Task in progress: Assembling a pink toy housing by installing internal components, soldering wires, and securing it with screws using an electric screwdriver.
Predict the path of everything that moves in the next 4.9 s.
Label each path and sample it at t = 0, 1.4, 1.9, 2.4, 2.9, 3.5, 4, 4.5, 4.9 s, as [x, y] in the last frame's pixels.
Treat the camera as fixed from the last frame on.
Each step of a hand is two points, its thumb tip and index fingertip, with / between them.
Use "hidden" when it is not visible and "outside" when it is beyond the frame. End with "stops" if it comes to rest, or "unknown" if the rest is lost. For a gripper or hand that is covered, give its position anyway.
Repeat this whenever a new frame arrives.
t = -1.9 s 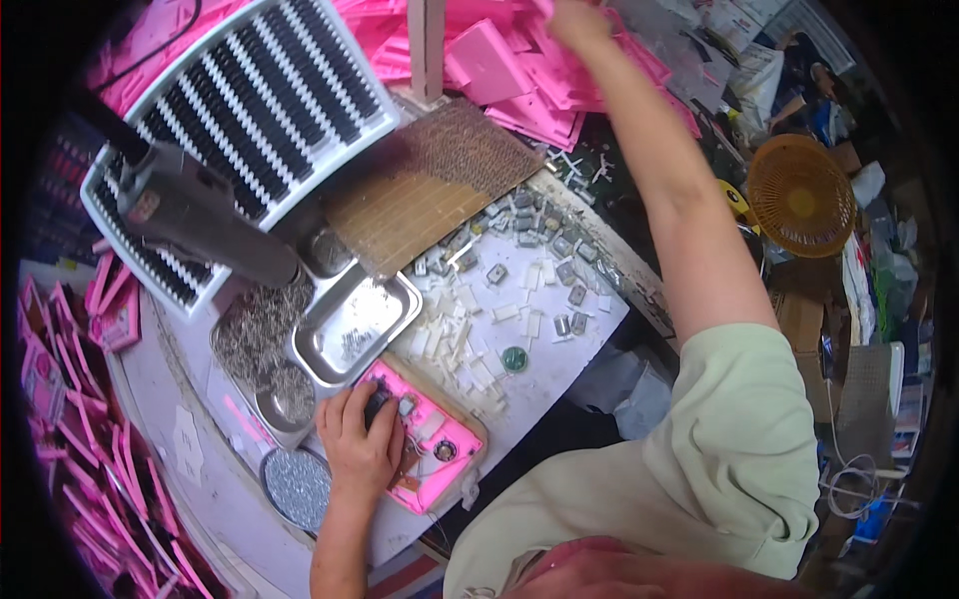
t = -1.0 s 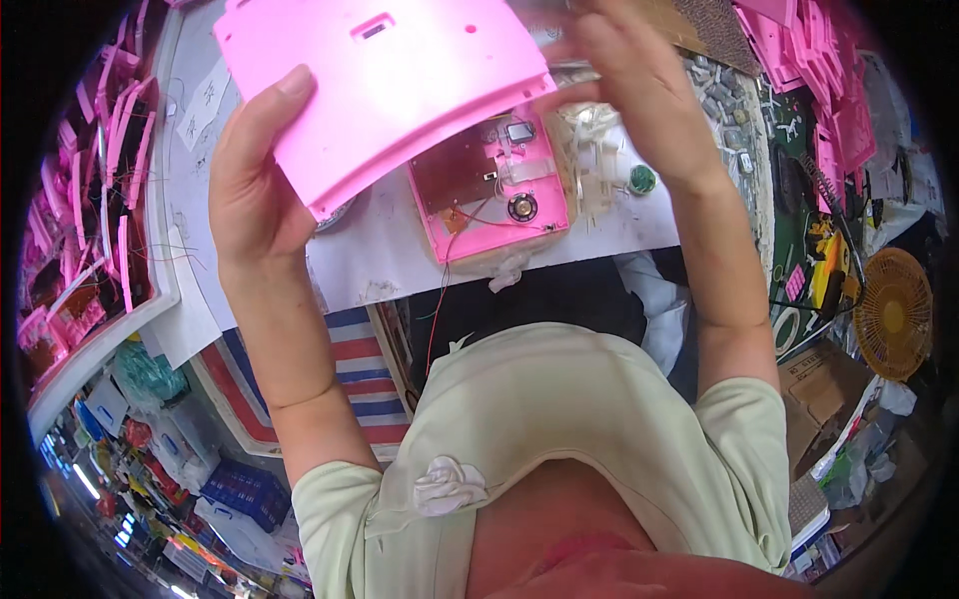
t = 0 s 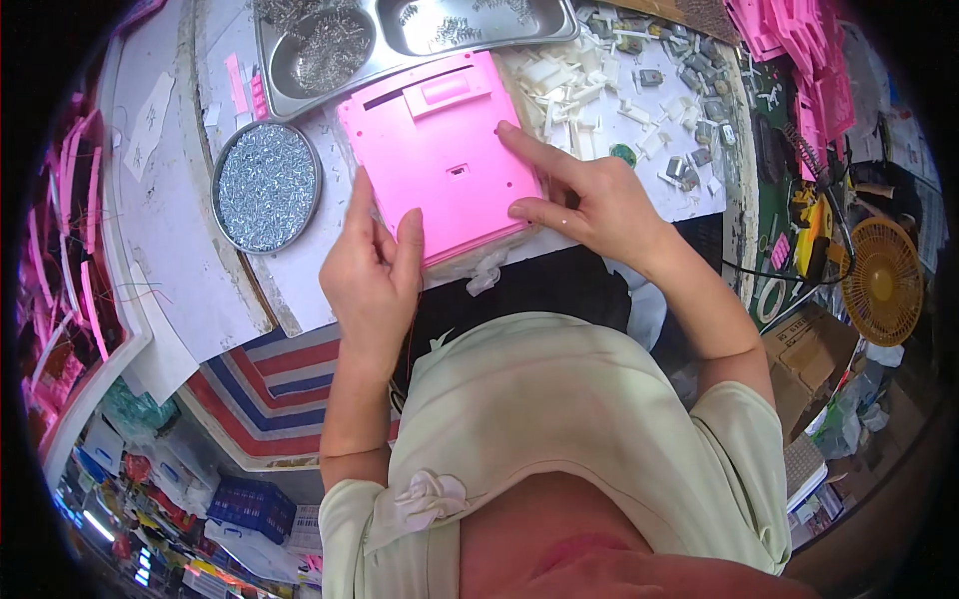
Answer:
left hand: [418, 218]/[358, 171] [277, 208]/[268, 205] [248, 203]/[245, 195] [357, 130]/[347, 140] [367, 134]/[338, 156] [377, 129]/[351, 137] [258, 194]/[248, 205] [298, 190]/[290, 189] [512, 191]/[500, 187]
right hand: [519, 212]/[504, 131] [298, 158]/[292, 148] [254, 155]/[263, 142] [512, 23]/[524, 22] [469, 62]/[477, 51] [375, 38]/[386, 25] [270, 165]/[271, 155] [258, 144]/[257, 135] [501, 100]/[489, 80]

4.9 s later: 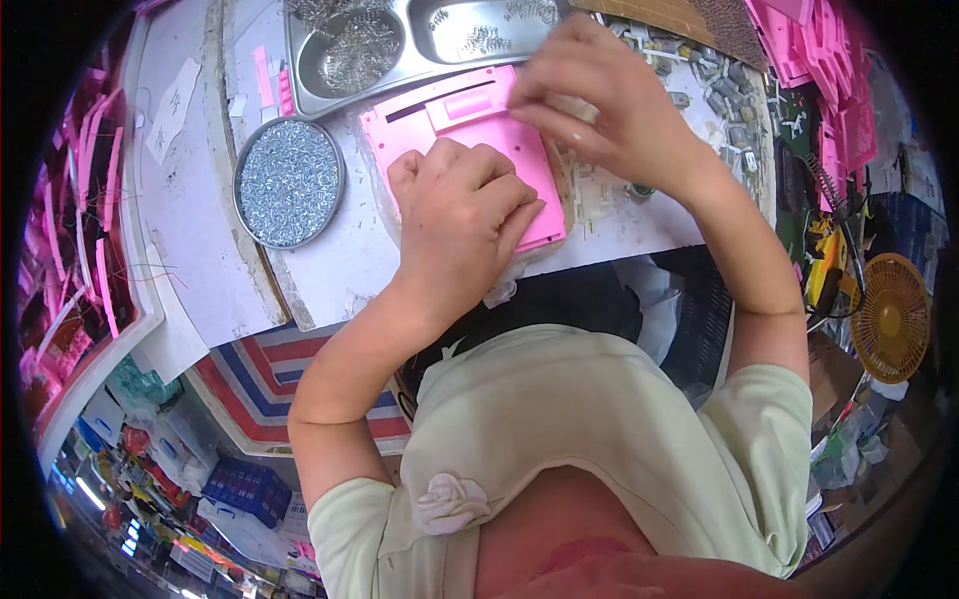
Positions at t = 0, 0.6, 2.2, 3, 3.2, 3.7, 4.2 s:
gray electric screwdriver: hidden hidden [634, 211] [795, 262] [781, 278] [752, 286] [759, 264]
left hand: [531, 206]/[520, 202] [277, 200]/[268, 197] [466, 225]/[450, 223] [278, 172]/[272, 178] [268, 172]/[263, 178] [448, 221]/[449, 207] [481, 213]/[476, 203]
right hand: [527, 116]/[516, 96] [531, 156]/[520, 140] [518, 324]/[476, 164] [700, 290]/[669, 184] [673, 301]/[657, 221] [630, 307]/[634, 244] [587, 270]/[620, 243]

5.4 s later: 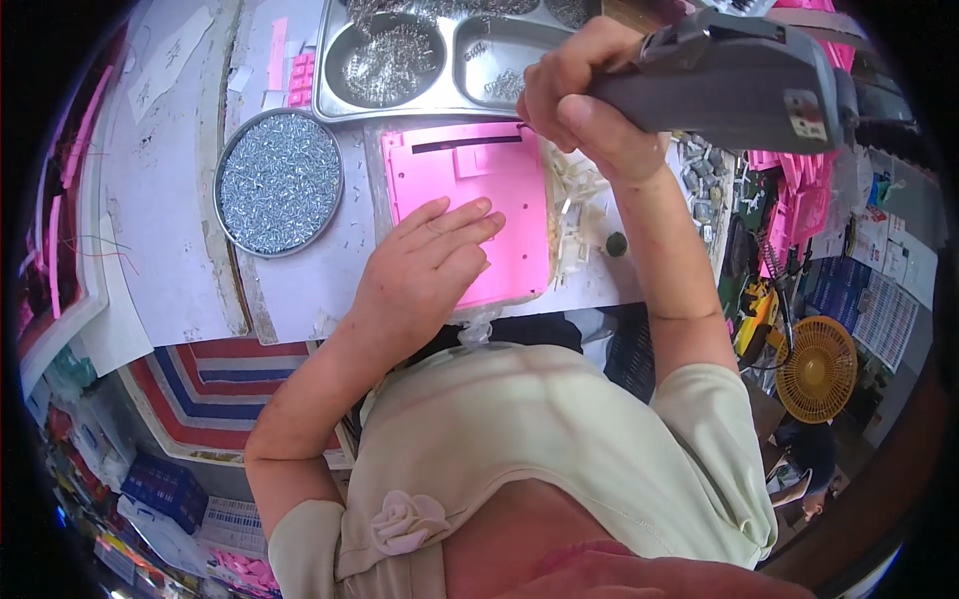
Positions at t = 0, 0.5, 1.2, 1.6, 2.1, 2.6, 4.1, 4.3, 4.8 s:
gray electric screwdriver: [704, 90] [761, 329] [613, 60] [518, 42] [539, 86] [568, 355] [574, 507] [590, 500] [618, 506]
left hand: [478, 263]/[473, 262] [462, 251]/[466, 245] [293, 223]/[294, 196] [297, 224]/[296, 221] [354, 223]/[340, 228] [400, 243]/[393, 238] [411, 300]/[406, 292] [420, 306]/[412, 301] [429, 315]/[417, 311]
right hand: [564, 107]/[573, 89] [687, 404]/[668, 303] [461, 77]/[433, 52] [366, 103]/[393, 93] [367, 163]/[395, 130] [441, 365]/[411, 243] [498, 515]/[488, 404] [516, 512]/[502, 414] [557, 519]/[527, 434]

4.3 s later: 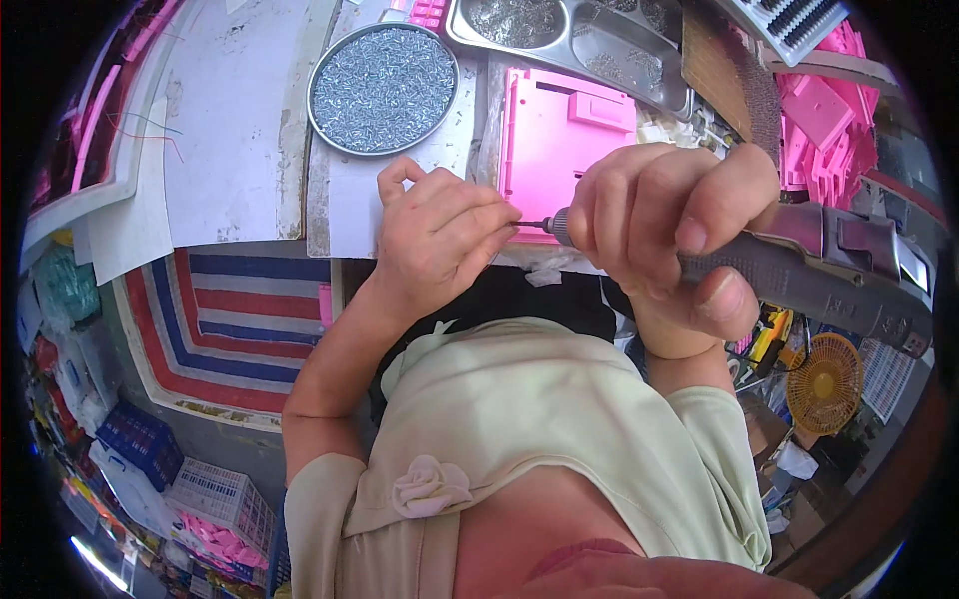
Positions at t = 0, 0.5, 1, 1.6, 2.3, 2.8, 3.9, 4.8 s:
pink plastic back cover: [557, 151] [557, 151] [557, 151] [557, 151] [557, 151] [557, 151] [318, 299] hidden
gray electric screwdriver: [794, 270] [816, 272] [722, 288] [849, 304] [819, 253] [811, 265] [873, 222] [869, 157]
left hand: [506, 232]/[509, 218] [517, 240]/[516, 225] [435, 126]/[457, 101] [510, 200]/[547, 178] [569, 221]/[591, 204] unknown
right hand: [731, 309]/[700, 228] [764, 311]/[727, 238] [578, 285]/[594, 243] [790, 299]/[774, 241] [749, 232]/[740, 187] [731, 256]/[720, 214] [831, 208]/[823, 156] [809, 166]/[819, 118]

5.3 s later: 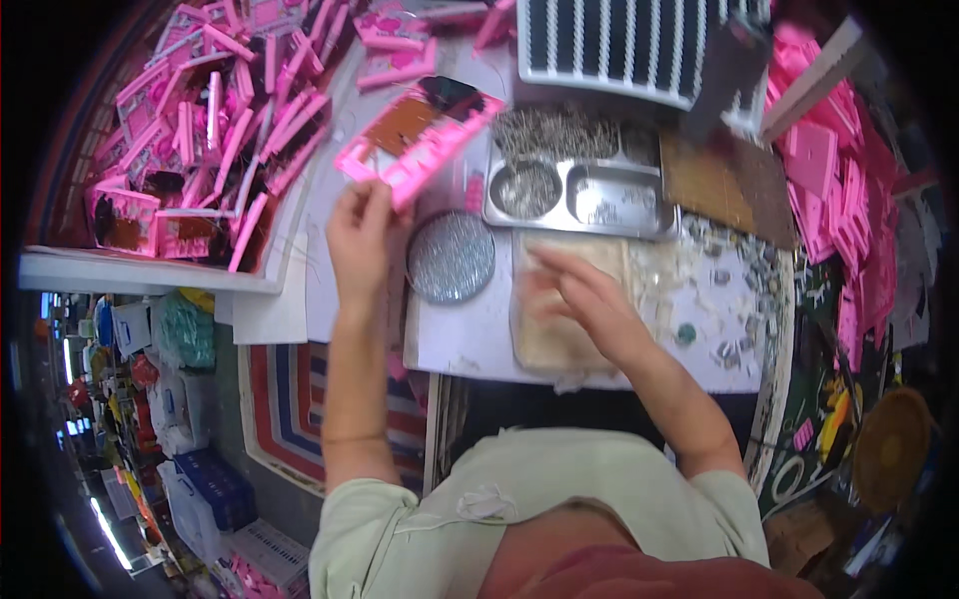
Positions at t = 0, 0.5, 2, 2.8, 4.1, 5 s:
pink toy housing with circuit board: [420, 138] [577, 312] [564, 291] [567, 302] [565, 293] [577, 302]
left hand: [383, 187]/[390, 185] [562, 383]/[576, 355] [553, 368]/[560, 347] [576, 405]/[587, 390] [527, 372]/[524, 361] [524, 370]/[522, 358]
right hand: [565, 281]/[538, 265] [608, 309]/[608, 311] [599, 321]/[583, 289] [594, 402]/[585, 345] [589, 343]/[593, 320] [759, 144]/[762, 129]

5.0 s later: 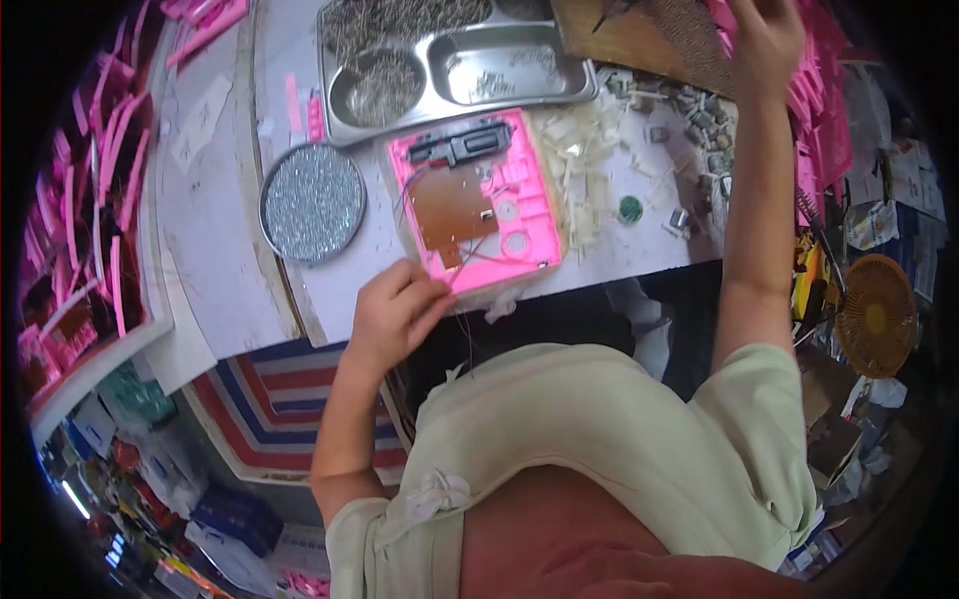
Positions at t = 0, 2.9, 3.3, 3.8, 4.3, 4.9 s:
small white plastic latch: hidden hidden [692, 182] [569, 257] [613, 216] [535, 207]
tiny metal spring: hidden hidden [593, 171] [523, 252] [504, 231] [483, 209]
left hand: [447, 300]/[439, 288] [606, 119]/[596, 108] [592, 175]/[583, 164] [501, 247]/[500, 228] [514, 195]/[506, 178] [473, 222]/[471, 214]
right hand: outside [617, 147]/[621, 101] [672, 185]/[661, 166] [578, 278]/[581, 242] [620, 222]/[594, 205] [553, 219]/[552, 193]

